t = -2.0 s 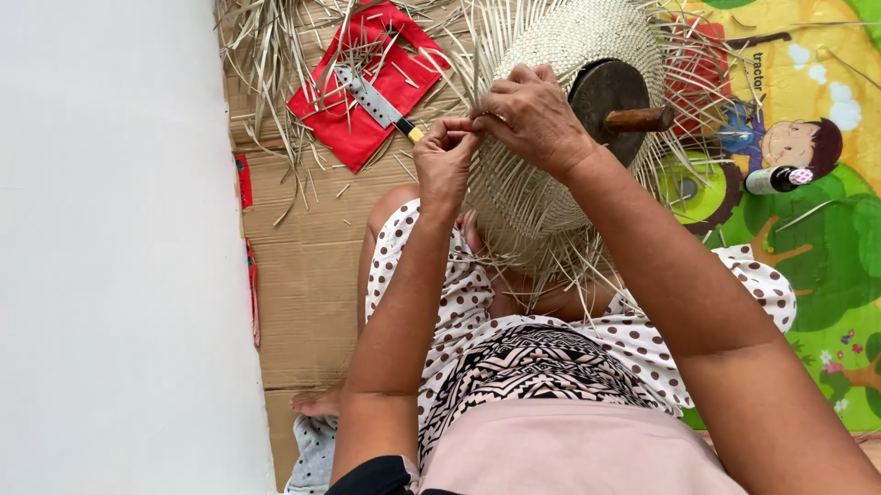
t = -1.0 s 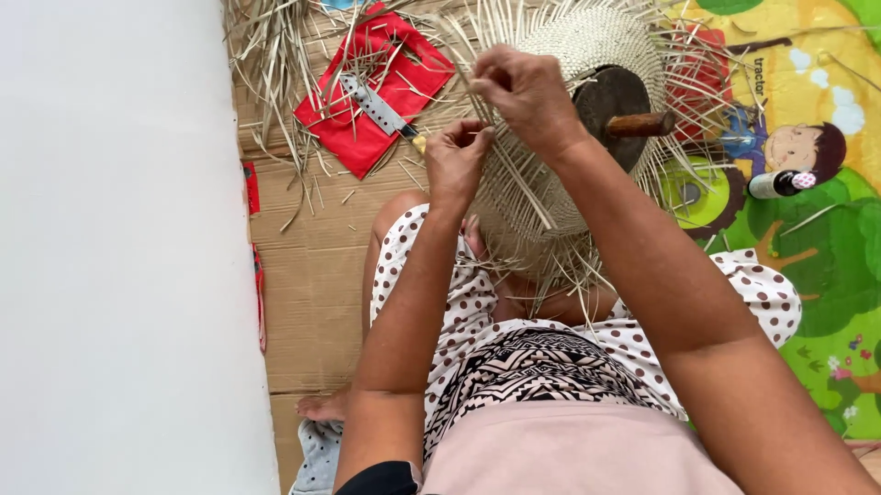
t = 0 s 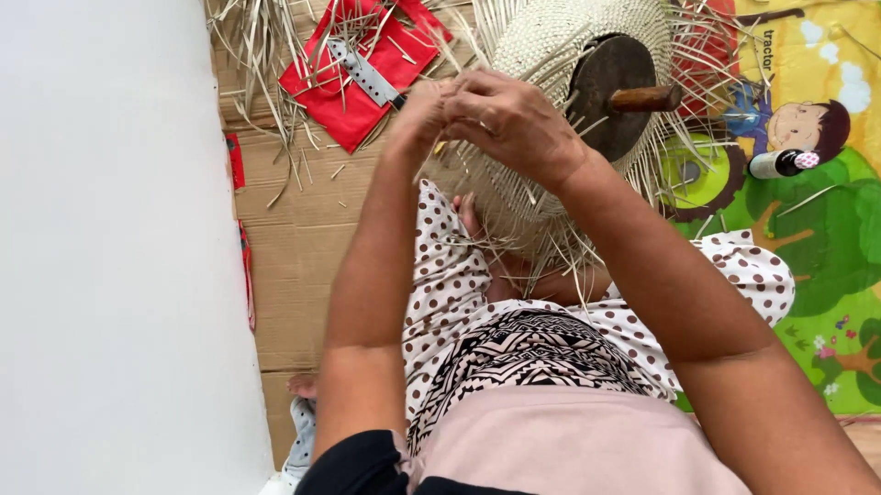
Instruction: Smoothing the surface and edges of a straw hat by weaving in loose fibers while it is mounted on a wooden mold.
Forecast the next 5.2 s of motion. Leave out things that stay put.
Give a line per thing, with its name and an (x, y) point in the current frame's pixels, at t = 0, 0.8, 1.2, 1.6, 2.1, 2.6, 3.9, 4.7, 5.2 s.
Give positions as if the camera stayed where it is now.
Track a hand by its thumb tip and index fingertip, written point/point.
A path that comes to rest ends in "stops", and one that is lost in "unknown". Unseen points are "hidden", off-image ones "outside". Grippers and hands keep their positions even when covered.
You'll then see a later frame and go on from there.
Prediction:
woven straw hat: (571, 99) (543, 115) (555, 99) (558, 95) (556, 97) (563, 112) (525, 134) (529, 123) (542, 124)
left hand: (477, 84)/(481, 90) (466, 108)/(468, 103) (461, 100)/(462, 95) (466, 99)/(467, 95) (467, 98)/(467, 85) (474, 106)/(473, 106) (471, 141)/(466, 132) (468, 133)/(465, 134) (486, 145)/(483, 130)
right hand: (446, 122)/(446, 118) (498, 80)/(504, 78) (474, 94)/(484, 91) (473, 102)/(479, 111) (462, 81)/(467, 78) (473, 69)/(481, 80) (560, 125)/(556, 113) (475, 133)/(465, 124) (494, 130)/(485, 124)

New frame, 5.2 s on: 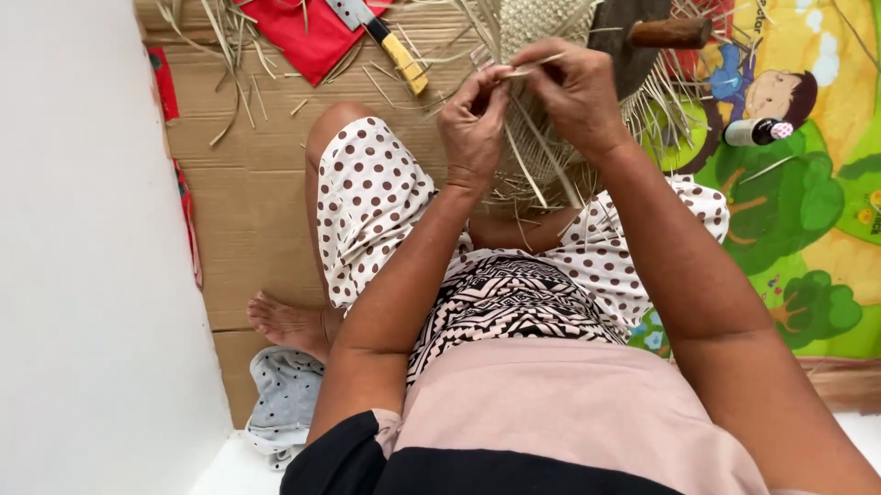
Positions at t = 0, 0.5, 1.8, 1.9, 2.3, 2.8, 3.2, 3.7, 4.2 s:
woven straw hat: (578, 69) (576, 76) (574, 76) (572, 78) (576, 75) (571, 73) (579, 51) (576, 42) (574, 46)
left hand: (508, 88)/(507, 69) (479, 92)/(497, 84) (501, 96)/(499, 88) (501, 93)/(499, 87) (494, 90)/(497, 85) (488, 92)/(483, 77) (492, 90)/(493, 82) (494, 86)/(490, 78) (497, 81)/(489, 73)
right hand: (523, 70)/(514, 61) (504, 106)/(513, 105) (480, 71)/(488, 59) (485, 72)/(488, 62) (508, 84)/(506, 93) (476, 44)/(491, 32) (513, 84)/(501, 83) (493, 71)/(505, 74) (488, 80)/(486, 67)

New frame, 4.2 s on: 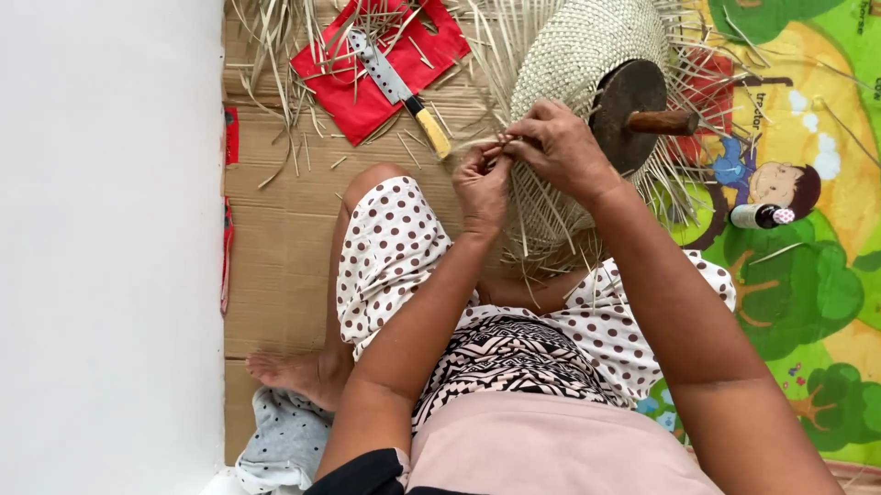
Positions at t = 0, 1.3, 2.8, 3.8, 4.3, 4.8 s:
right hand: (509, 146)/(508, 134) (527, 153)/(526, 151) (510, 135)/(513, 132) (514, 139)/(510, 135) (513, 180)/(535, 173) (526, 140)/(525, 141)

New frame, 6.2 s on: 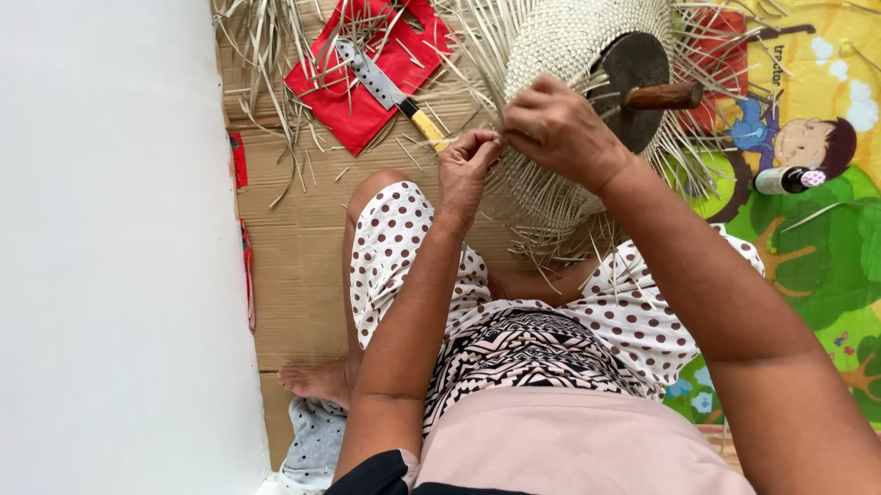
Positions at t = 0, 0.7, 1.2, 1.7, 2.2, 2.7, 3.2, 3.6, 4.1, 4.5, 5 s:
left hand: (500, 143)/(500, 139) (498, 138)/(501, 135) (502, 136)/(502, 126) (506, 135)/(504, 126) (506, 133)/(509, 137) (511, 129)/(507, 125) (492, 138)/(496, 135) (514, 140)/(505, 141) (499, 135)/(497, 125) (506, 134)/(506, 133) (510, 131)/(511, 131)
right hand: (500, 133)/(510, 134) (522, 142)/(509, 134) (504, 124)/(506, 121) (504, 125)/(499, 120) (492, 95)/(503, 102) (506, 130)/(501, 118) (511, 162)/(526, 156) (517, 116)/(519, 120) (506, 133)/(513, 124) (515, 128)/(521, 131) (522, 121)/(519, 131)

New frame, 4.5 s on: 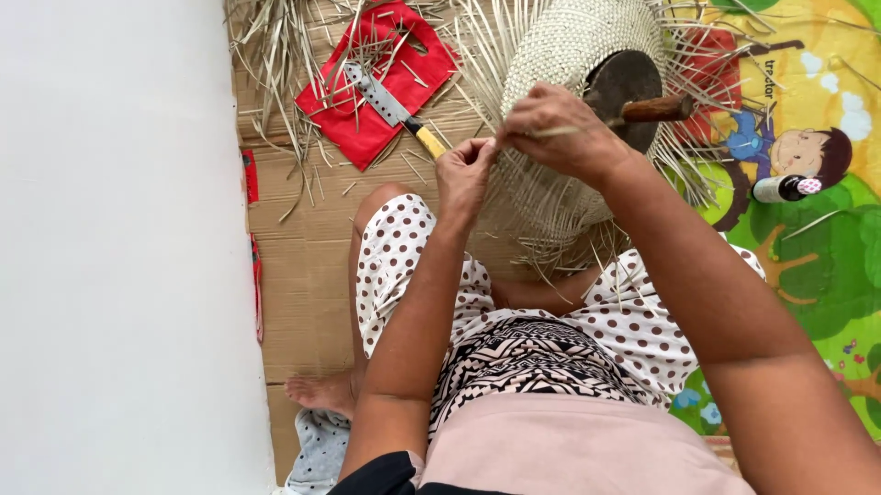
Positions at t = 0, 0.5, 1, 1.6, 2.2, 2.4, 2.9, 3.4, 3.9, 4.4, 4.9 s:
left hand: (497, 145)/(497, 144) (501, 142)/(502, 142) (492, 133)/(499, 140) (499, 132)/(494, 133) (503, 140)/(489, 148) (492, 145)/(490, 136) (494, 140)/(490, 134) (493, 133)/(494, 129) (500, 133)/(501, 136) (498, 129)/(496, 119) (494, 124)/(499, 125)
right hand: (506, 139)/(511, 142) (512, 132)/(509, 142) (507, 144)/(510, 147) (477, 158)/(477, 156) (512, 123)/(512, 134) (519, 110)/(532, 117) (494, 126)/(501, 116) (492, 115)/(495, 115) (503, 118)/(501, 122) (500, 111)/(499, 101) (514, 150)/(507, 151)

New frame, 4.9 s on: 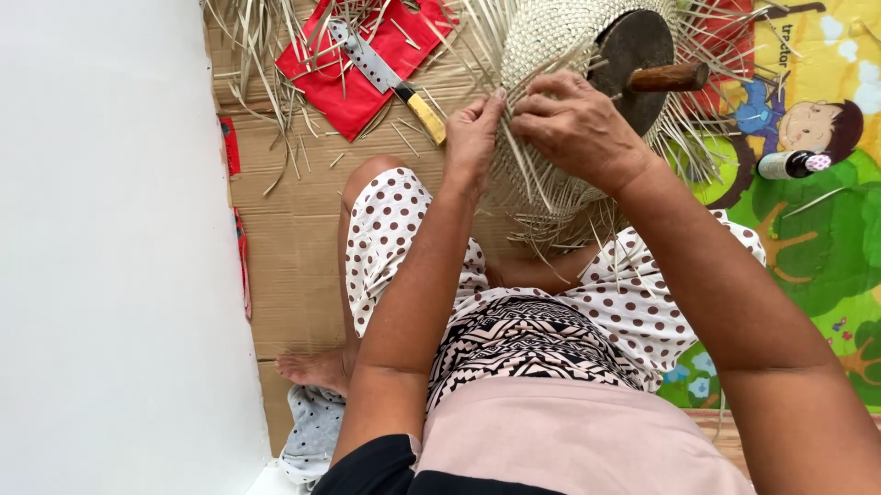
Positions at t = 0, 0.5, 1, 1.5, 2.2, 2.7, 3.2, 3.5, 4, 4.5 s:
left hand: (502, 97)/(508, 98) (506, 93)/(494, 91) (476, 86)/(486, 90) (503, 106)/(500, 94) (494, 97)/(496, 89) (506, 97)/(505, 83) (512, 93)/(510, 84) (508, 93)/(508, 82) (504, 92)/(497, 81) (507, 88)/(499, 93)
right hand: (523, 126)/(516, 126) (509, 68)/(517, 80) (521, 95)/(515, 105) (532, 66)/(539, 59) (509, 99)/(516, 99) (507, 80)/(506, 73) (508, 61)/(509, 53) (527, 75)/(525, 52) (526, 74)/(518, 70) (499, 106)/(506, 102)

